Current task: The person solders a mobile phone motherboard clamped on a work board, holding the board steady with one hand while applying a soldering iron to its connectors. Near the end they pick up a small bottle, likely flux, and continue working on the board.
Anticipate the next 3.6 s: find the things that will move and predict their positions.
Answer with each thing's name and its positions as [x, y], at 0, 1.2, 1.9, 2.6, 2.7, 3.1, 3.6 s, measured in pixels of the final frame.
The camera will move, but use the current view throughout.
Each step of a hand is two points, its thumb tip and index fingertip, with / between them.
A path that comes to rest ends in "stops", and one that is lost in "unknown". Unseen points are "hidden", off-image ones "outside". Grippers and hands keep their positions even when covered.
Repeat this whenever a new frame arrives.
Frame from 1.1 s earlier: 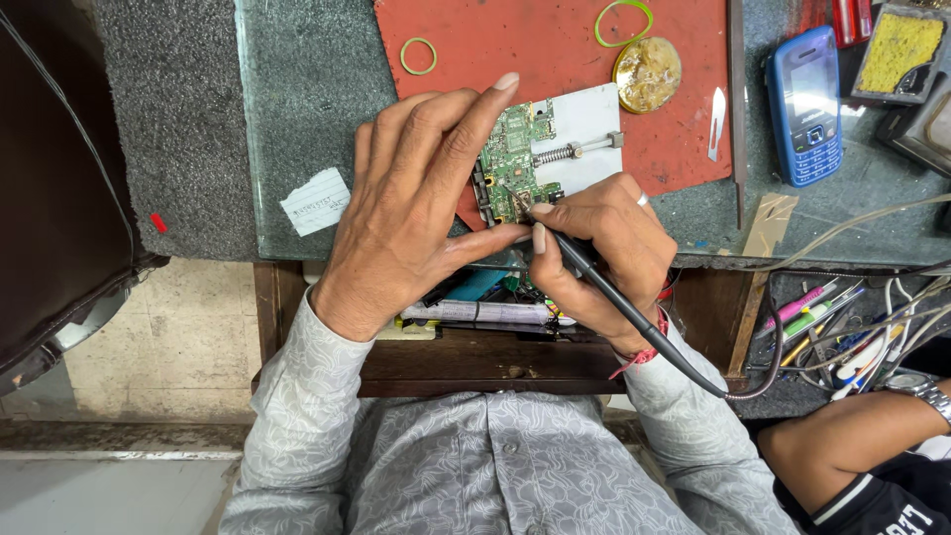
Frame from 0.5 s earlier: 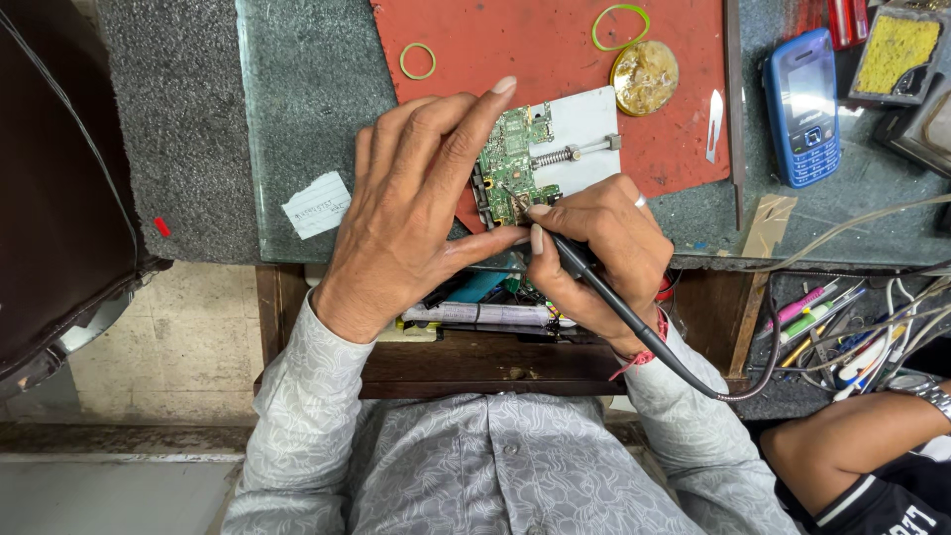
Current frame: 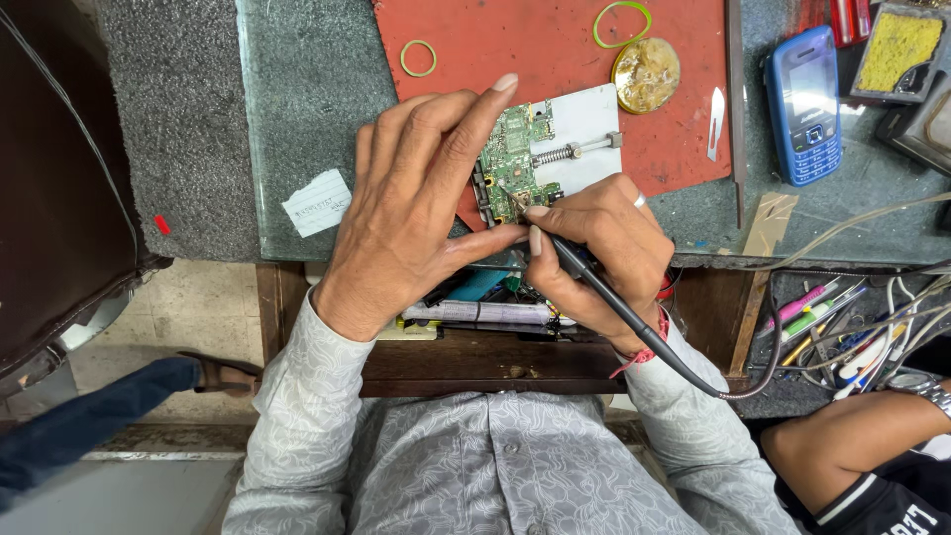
black soldering iron: [594, 279] [595, 278] [587, 275] [585, 279] [586, 279] [606, 280] [629, 266]
left hand: [515, 239]/[504, 87] [517, 240]/[504, 89] [512, 247]/[504, 90] [508, 241]/[503, 90] [509, 242]/[503, 88] [527, 241]/[495, 83] [526, 228]/[491, 74]
right hand: [539, 227]/[544, 218] [538, 226]/[547, 215] [527, 224]/[535, 210] [525, 223]/[534, 211] [526, 222]/[533, 210] [551, 224]/[564, 210] [585, 202]/[588, 189]

